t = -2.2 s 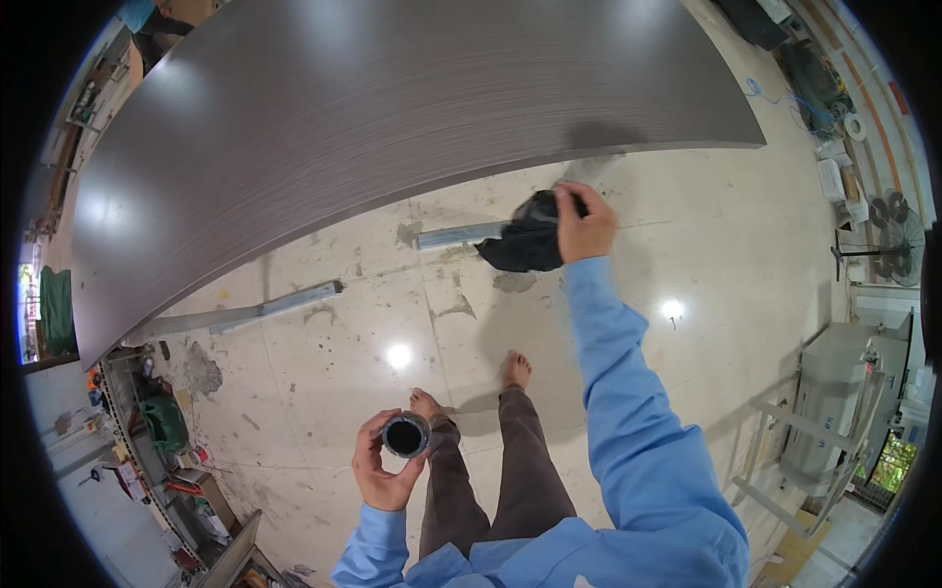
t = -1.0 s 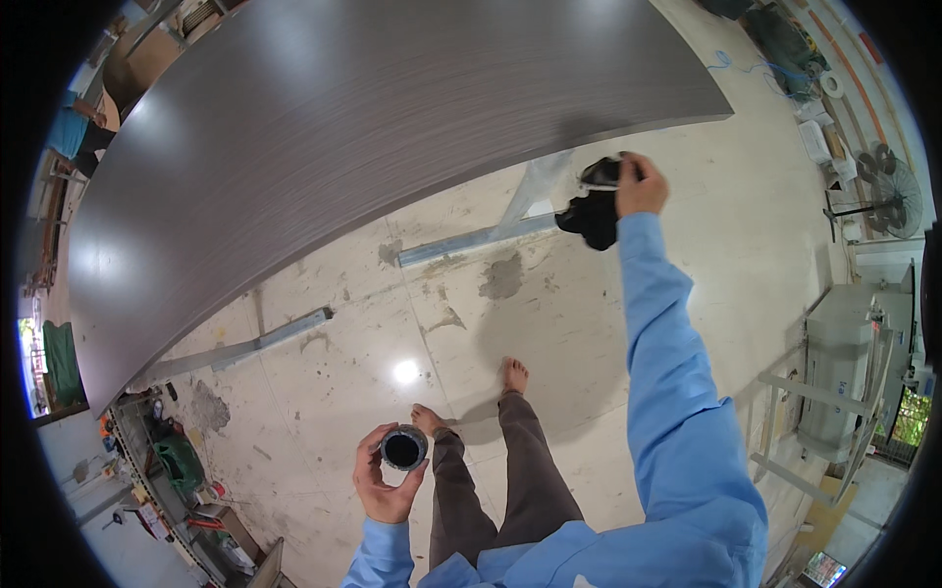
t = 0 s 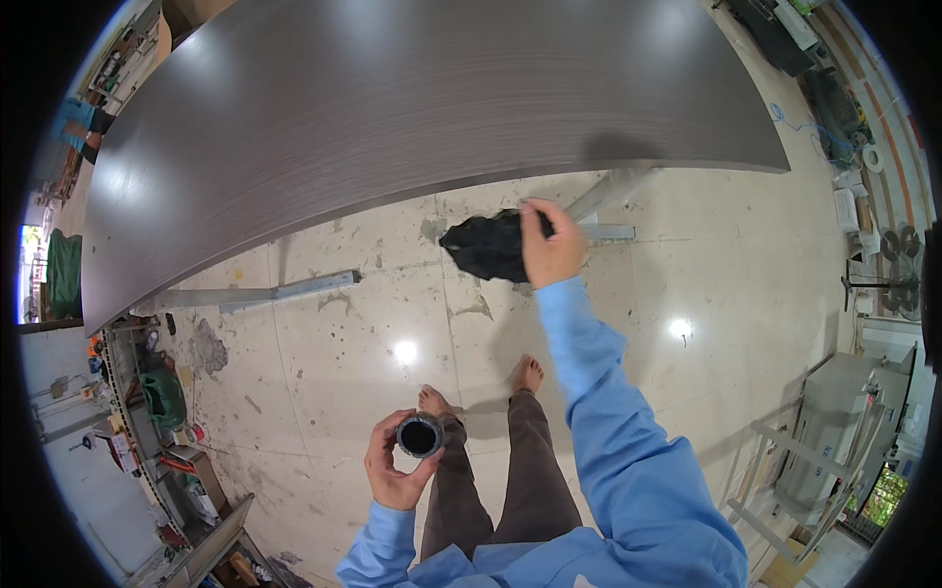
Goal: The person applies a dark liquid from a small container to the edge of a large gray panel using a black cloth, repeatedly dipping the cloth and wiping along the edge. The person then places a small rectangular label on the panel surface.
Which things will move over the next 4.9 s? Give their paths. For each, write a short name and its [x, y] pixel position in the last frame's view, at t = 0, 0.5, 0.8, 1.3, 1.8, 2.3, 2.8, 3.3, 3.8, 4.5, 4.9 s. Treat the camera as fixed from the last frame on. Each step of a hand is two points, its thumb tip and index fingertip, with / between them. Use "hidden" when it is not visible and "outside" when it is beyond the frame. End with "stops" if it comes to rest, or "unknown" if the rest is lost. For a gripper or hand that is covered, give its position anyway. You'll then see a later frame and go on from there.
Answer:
small round jar of dark liquid: [419, 437] [415, 436] [407, 434] [400, 432] [403, 433] [364, 433] [312, 385] [316, 379] [289, 372] [242, 369] [281, 414]
black cloth: [490, 245] [477, 258] [478, 255] [504, 252] [441, 254] [379, 275] [333, 405] [327, 388] [311, 384] [335, 383] [448, 282]
thin touch-up brush: hidden hidden hidden hidden hidden [369, 244] [313, 391] [308, 380] [291, 367] [324, 344] [468, 228]
left hand: [439, 451]/[406, 417] [435, 451]/[402, 418] [428, 450]/[393, 416] [423, 449]/[389, 414] [423, 449]/[389, 415] [386, 448]/[350, 414] [328, 400]/[294, 374] [333, 393]/[299, 368] [305, 388]/[272, 358] [257, 384]/[234, 355] [294, 433]/[272, 399]
right hand: [528, 206]/[530, 201] [492, 208]/[494, 203] [500, 207]/[502, 203] [525, 198]/[524, 196] [451, 218]/[454, 216] [382, 251]/[384, 244] [333, 398]/[325, 393] [320, 382]/[319, 379] [302, 365]/[296, 361] [334, 359]/[337, 352] [465, 256]/[475, 249]

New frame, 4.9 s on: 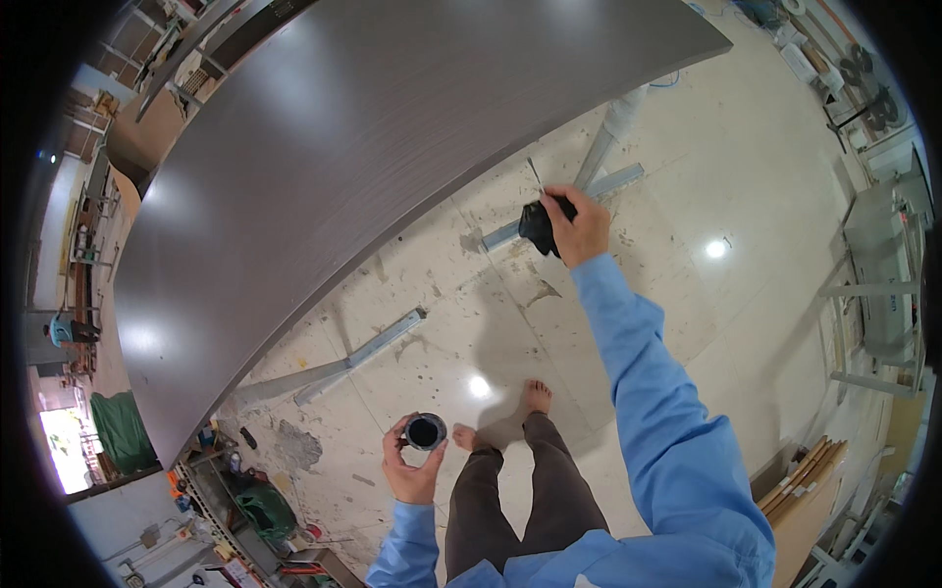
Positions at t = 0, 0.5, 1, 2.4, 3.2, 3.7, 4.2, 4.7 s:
small round jar of dark liquid: [424, 432] [446, 427] [443, 430] [434, 435] [403, 454] [388, 469] [394, 467] [409, 451]
black cloth: [540, 226] [520, 210] [481, 245] [489, 255] [428, 315] [399, 332] [403, 303] [430, 279]
thin touch-up brush: [537, 176] hidden hidden hidden [416, 235] hidden hidden hidden
left hand: [443, 445]/[409, 421] [467, 440]/[433, 415] [463, 441]/[429, 417] [454, 447]/[420, 423] [423, 463]/[391, 442] [405, 476]/[373, 458] [411, 477]/[379, 457] [429, 462]/[395, 440]
right hand: [545, 198]/[549, 192] [521, 185]/[522, 180] [481, 210]/[482, 204] [486, 201]/[488, 196] [422, 252]/[425, 246] [378, 288]/[379, 281] [394, 278]/[396, 270] [434, 243]/[435, 237]

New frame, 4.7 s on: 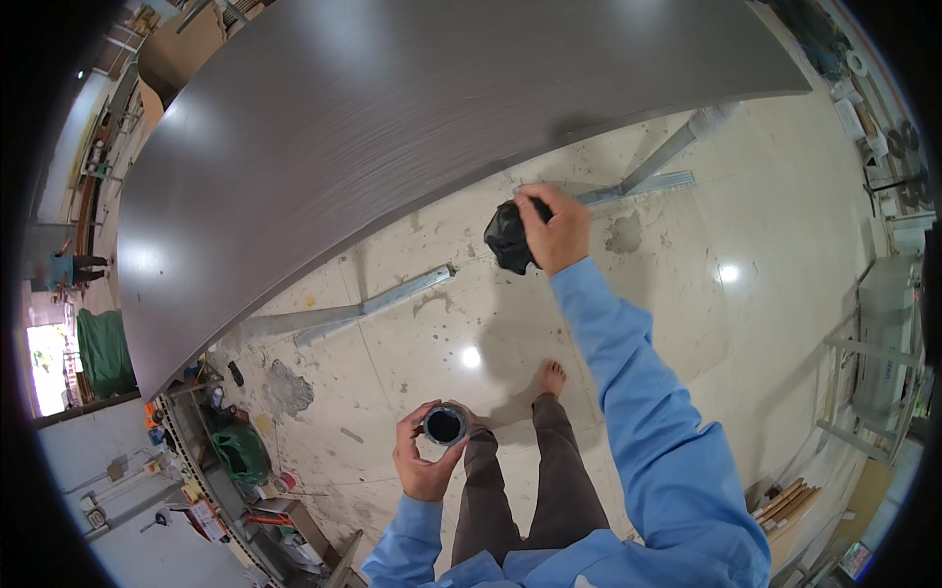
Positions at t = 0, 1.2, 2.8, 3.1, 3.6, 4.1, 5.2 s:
small round jar of dark liquid: [445, 425] [486, 395] [278, 442] [286, 468] [254, 487] [236, 503] [239, 442]
black cloth: [511, 235] [638, 186] [327, 332] [330, 231] [188, 363] [181, 465] [230, 457]
thin touch-up brush: hidden hidden hidden [293, 192] [160, 335] [164, 450] [224, 449]
left hand: [464, 440]/[431, 410] [503, 415]/[476, 377] [295, 453]/[267, 436] [301, 476]/[273, 460] [263, 493]/[246, 480] [243, 506]/[230, 499] [251, 449]/[227, 434]
right hand: [525, 197]/[526, 190] [651, 146]/[652, 143] [305, 276]/[313, 269] [305, 211]/[312, 199] [166, 344]/[166, 337] [168, 448]/[167, 445] [228, 450]/[225, 448]

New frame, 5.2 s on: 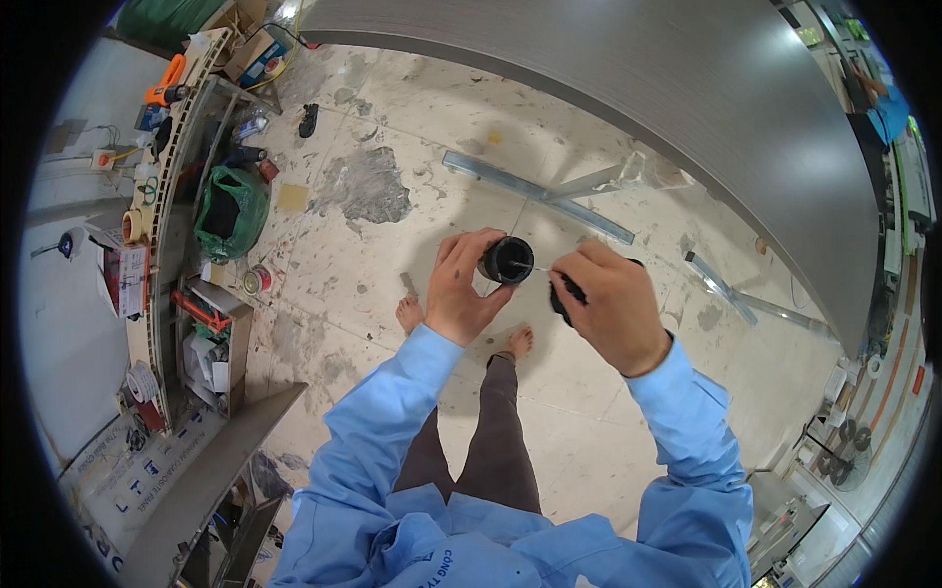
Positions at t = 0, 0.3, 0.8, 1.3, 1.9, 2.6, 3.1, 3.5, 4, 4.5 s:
small round jar of dark liquid: [508, 260] [527, 261] [558, 266] [573, 268] [550, 258] [561, 322] [569, 328] [572, 330] [565, 330] [553, 325]
black cloth: [564, 295] [584, 302] [611, 312] [645, 307] [646, 327] [751, 296] [753, 293] [748, 290] [737, 284] [740, 279]
thin touch-up brush: [536, 269] [564, 267] [594, 282] [625, 280] [734, 278] [789, 278] hidden hidden hidden hidden
left hand: [509, 281]/[504, 234] [529, 285]/[525, 237] [556, 291]/[558, 245] [571, 290]/[574, 243] [552, 281]/[549, 231] [559, 344]/[566, 301] [567, 349]/[574, 307] [569, 352]/[577, 310] [561, 354]/[569, 310] [553, 349]/[556, 305]
right hand: [566, 282]/[570, 277] [592, 284]/[594, 277] [624, 302]/[625, 299] [648, 307]/[652, 297] [662, 308]/[664, 303] [780, 286]/[780, 284] [777, 282]/[777, 280] [774, 277]/[775, 275] [768, 270]/[770, 269] [756, 264]/[757, 262]

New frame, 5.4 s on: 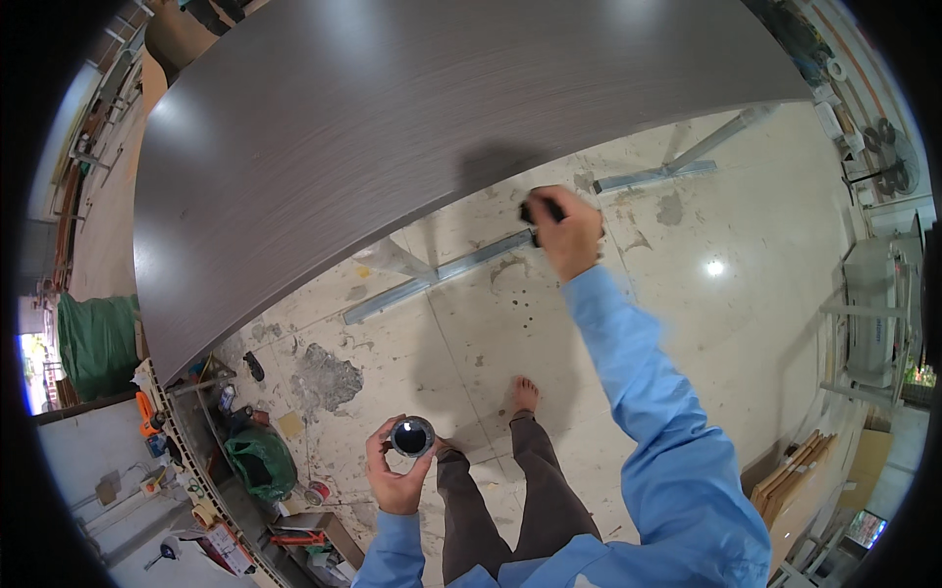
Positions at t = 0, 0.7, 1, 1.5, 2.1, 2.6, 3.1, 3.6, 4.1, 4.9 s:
small round jar of dark liquid: [412, 437] [428, 433] [427, 433] [422, 433] [426, 432] [431, 430] [426, 436] [396, 450] [373, 461] [365, 474]
black cloth: [536, 216] [618, 201] [605, 197] [658, 182] [654, 186] [605, 202] [513, 251] [477, 272] [447, 289] [468, 279]
thin touch-up brush: hidden hidden hidden [672, 131] [679, 127] [595, 157] [552, 170] [499, 188] [451, 218] [486, 192]
left hand: [432, 451]/[398, 423] [446, 449]/[415, 418] [447, 448]/[416, 418] [444, 447]/[409, 419] [446, 445]/[412, 418] [452, 444]/[417, 417] [442, 452]/[410, 425] [417, 462]/[382, 438] [393, 472]/[360, 451] [385, 485]/[350, 465]
right hand: [537, 196]/[540, 191] [630, 155]/[632, 155] [610, 164]/[612, 161] [666, 143]/[670, 144] [670, 141]/[672, 142] [611, 167]/[610, 162] [537, 195]/[537, 191] [491, 218]/[494, 212] [453, 238]/[452, 230] [474, 216]/[479, 213]

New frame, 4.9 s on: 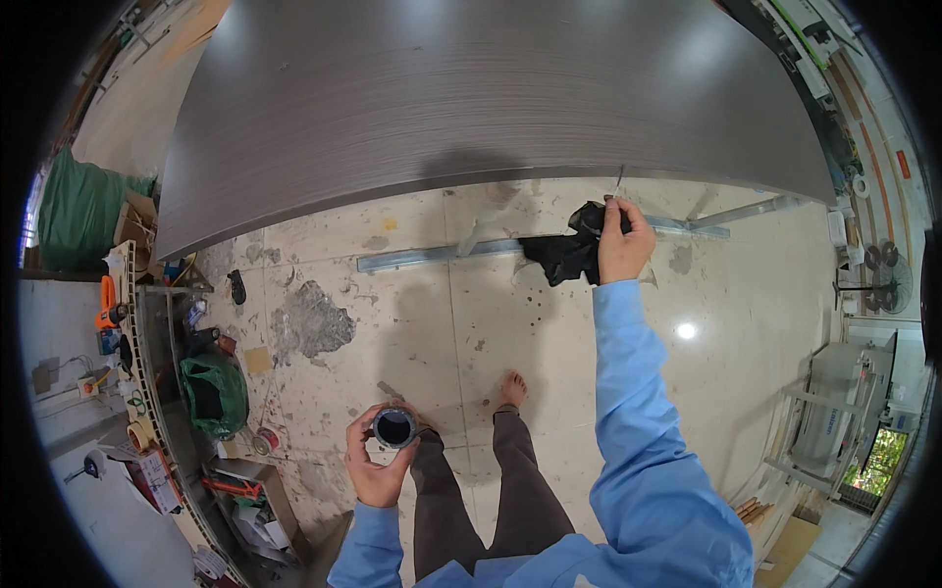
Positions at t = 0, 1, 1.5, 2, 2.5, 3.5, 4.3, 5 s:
small round jar of dark liquid: [393, 428] [372, 429] [363, 429] [346, 427] [314, 435] [261, 374] [225, 375] [237, 354]
black cloth: [573, 250] [482, 243] [453, 260] [407, 267] [342, 283] [345, 299] [390, 206] [350, 339]
thin touch-up brush: [618, 182] [478, 193] [468, 193] [410, 207] [352, 217] [334, 256] hidden hidden
left hand: [412, 444]/[380, 414] [393, 443]/[358, 415] [382, 442]/[348, 414] [366, 440]/[331, 413] [333, 449]/[300, 421] [272, 390]/[253, 355] [236, 397]/[223, 358] [244, 373]/[230, 335]
right hand: [603, 197]/[603, 197] [486, 212]/[486, 208] [479, 217]/[479, 209] [415, 228]/[414, 223] [357, 236]/[362, 232] [358, 274]/[358, 267] [424, 198]/[422, 201] [346, 335]/[348, 329]

